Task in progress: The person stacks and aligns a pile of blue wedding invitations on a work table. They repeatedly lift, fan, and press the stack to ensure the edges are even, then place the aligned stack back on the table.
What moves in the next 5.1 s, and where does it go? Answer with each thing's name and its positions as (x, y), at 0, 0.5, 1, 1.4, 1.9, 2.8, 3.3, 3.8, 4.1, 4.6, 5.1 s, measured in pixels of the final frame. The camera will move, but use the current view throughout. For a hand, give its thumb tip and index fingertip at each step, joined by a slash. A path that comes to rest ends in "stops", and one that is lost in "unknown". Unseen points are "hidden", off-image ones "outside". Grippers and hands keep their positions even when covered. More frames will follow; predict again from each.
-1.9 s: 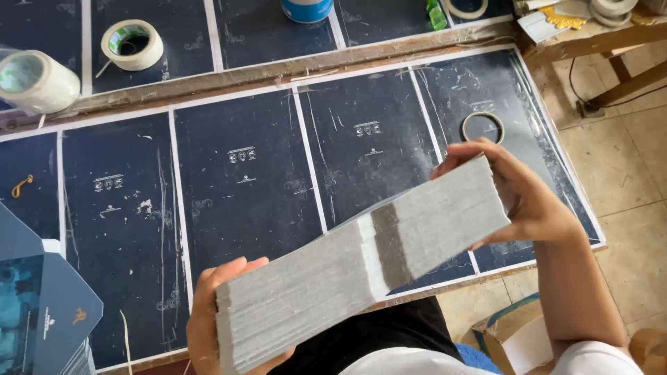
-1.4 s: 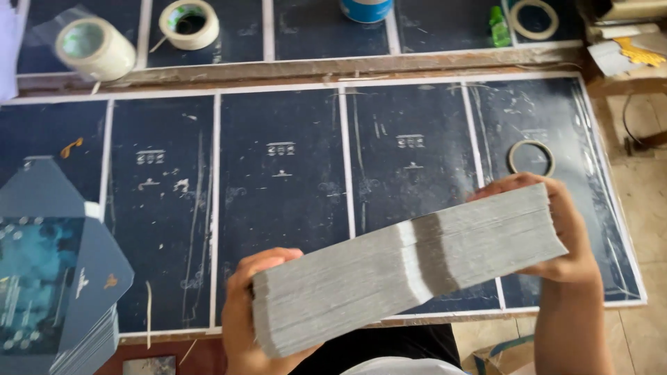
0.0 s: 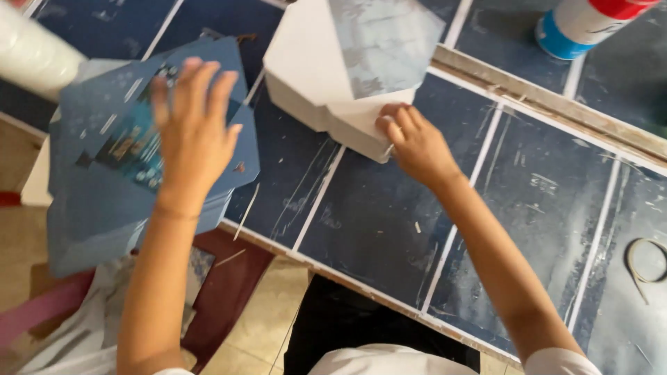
thick stack of invitations with white backs: (349, 68) (351, 85) stops
stack of blue wedding invitations: (135, 151) (162, 142) (169, 153) (217, 177) (448, 173) (510, 259) (496, 253) (495, 245) (488, 249) (532, 288) (532, 288)
stack of blue and white invitations: (42, 177) (42, 177) (42, 177) (42, 177) (42, 177) (42, 177) (42, 177) (138, 151) (135, 153) (234, 250) (367, 276)
left hand: (239, 123)/(231, 76) (2, 197)/(26, 221) (126, 247)/(133, 248) (199, 280)/(179, 254) (303, 246)/(294, 220) (396, 261)/(354, 218) (376, 198)/(339, 150) (84, 196)/(97, 195) (120, 198)/(103, 193) (237, 335)/(202, 310) outside/(360, 329)
right hand: (401, 135)/(383, 122) (244, 134)/(257, 128) (233, 173)/(237, 161) (270, 173)/(282, 151) (500, 250)/(542, 231) (502, 307)/(561, 278) (530, 302)/(560, 269) (543, 287)/(554, 313) (545, 301)/(541, 307) (478, 267)/(437, 253) (429, 273)/(423, 235)

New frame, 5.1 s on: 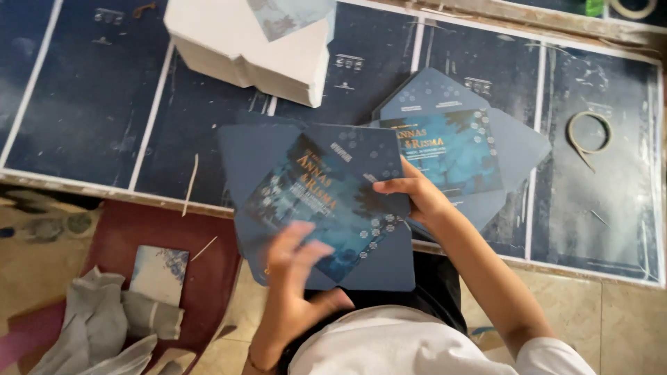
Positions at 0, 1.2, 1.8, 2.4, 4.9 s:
stack of blue wedding invitations: (464, 151) (464, 151) (464, 151) (452, 193) (379, 166)
stack of blue and white invitations: (318, 206) (445, 154) (437, 154) (428, 184) hidden
left hand: (335, 295)/(316, 252) (404, 252)/(393, 234) (413, 258)/(418, 258) (389, 266)/(393, 250) (342, 193)/(335, 182)
right hand: (376, 186)/(368, 157) (462, 94)/(475, 55) (444, 101)/(487, 107) (441, 123)/(492, 133) unknown

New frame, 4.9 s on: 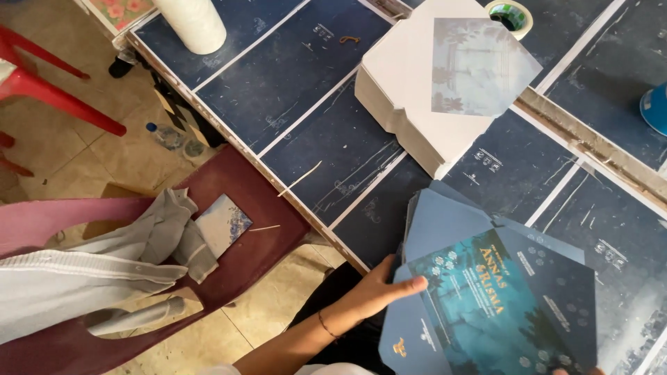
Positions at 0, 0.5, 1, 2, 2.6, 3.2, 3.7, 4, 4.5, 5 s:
stack of blue wedding invitations: (490, 292) (538, 295) (595, 334) (534, 287) (571, 294) (561, 302) (572, 341) (557, 338) (565, 319) (524, 304)
left hand: (420, 277)/(410, 256) (474, 308)/(464, 244) (473, 348)/(496, 269) (436, 271)/(420, 201) (499, 274)/(504, 143) (493, 292)/(502, 154) (489, 320)/(516, 208) (476, 314)/(501, 194) (496, 300)/(521, 195) (459, 280)/(466, 185)

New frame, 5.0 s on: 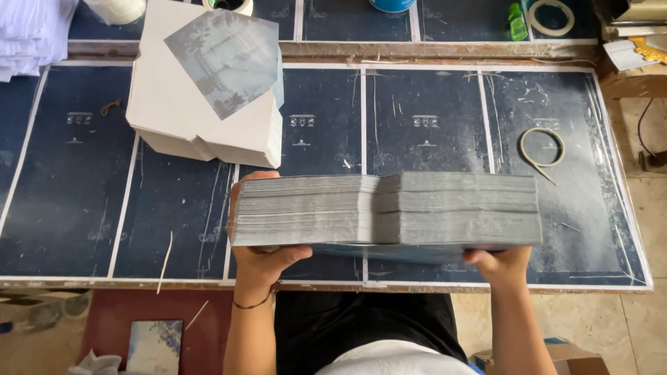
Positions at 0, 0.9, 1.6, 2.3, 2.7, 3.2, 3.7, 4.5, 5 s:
stack of blue wedding invitations: (386, 211) (344, 250) (358, 242) (370, 239) (374, 234) (392, 233) (399, 234) (394, 235) (392, 233)
left hand: (317, 243)/(257, 173) (264, 220)/(243, 236) (281, 227)/(246, 227) (256, 219)/(247, 229) (256, 226)/(249, 217) (279, 204)/(263, 193) (282, 210)/(263, 195) (284, 211)/(265, 193) (291, 211)/(276, 200)
right hand: (457, 258)/(475, 221) (353, 281)/(356, 224) (365, 288)/(355, 238) (382, 281)/(374, 234) (391, 278)/(382, 232) (409, 279)/(403, 233) (421, 277)/(414, 231) (379, 236)/(365, 205) (306, 223)/(313, 202)

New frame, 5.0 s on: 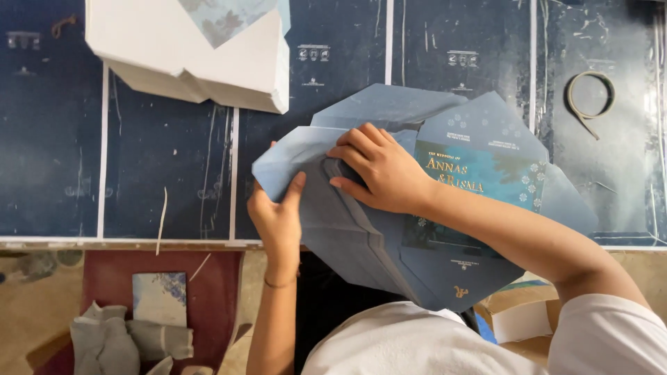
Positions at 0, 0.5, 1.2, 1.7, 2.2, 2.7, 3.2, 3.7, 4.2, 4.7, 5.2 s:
stack of blue wedding invitations: (427, 193) (440, 189) (432, 190) (450, 193) (457, 193) (423, 197) (414, 193) (421, 188) (436, 184) stops
left hand: (306, 165)/(287, 152) (309, 168)/(288, 146) (302, 172)/(296, 141) (310, 162)/(308, 140) (312, 160)/(304, 140) (288, 184)/(270, 159) (280, 182)/(272, 159) (269, 169)/(264, 153) (284, 176)/(284, 154) (280, 166)/(284, 157) (291, 164)/(295, 151)
right hand: (327, 180)/(333, 155) (342, 177)/(346, 155) (324, 159)/(325, 137) (300, 118)/(293, 127) (303, 106)/(300, 135) (305, 85)/(308, 140) (313, 73)/(313, 133) (307, 79)/(302, 130) (308, 98)/(309, 127) (308, 87)/(314, 129) (317, 86)/(315, 131)

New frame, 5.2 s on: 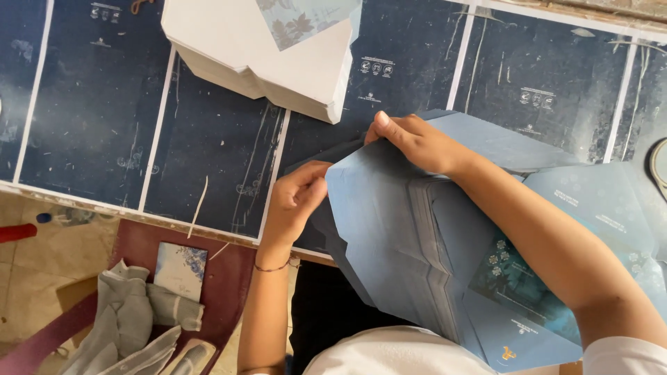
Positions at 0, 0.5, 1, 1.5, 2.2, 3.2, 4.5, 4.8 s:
stack of blue wedding invitations: (488, 240) (494, 244) (503, 249) (504, 250) (503, 248) (503, 249) stops
left hand: (336, 189)/(342, 174) (339, 192)/(340, 180) (348, 188)/(349, 175) (348, 187)/(347, 180) (336, 172)/(342, 166) (349, 179)/(350, 172) (347, 177)/(346, 145) (370, 188)/(367, 172)
right hand: (379, 115)/(365, 154) (384, 107)/(367, 157) (381, 112)/(360, 154) (388, 105)/(369, 157) (375, 124)/(359, 147) (378, 116)/(366, 161) (369, 130)/(375, 156) (385, 108)/(377, 163)

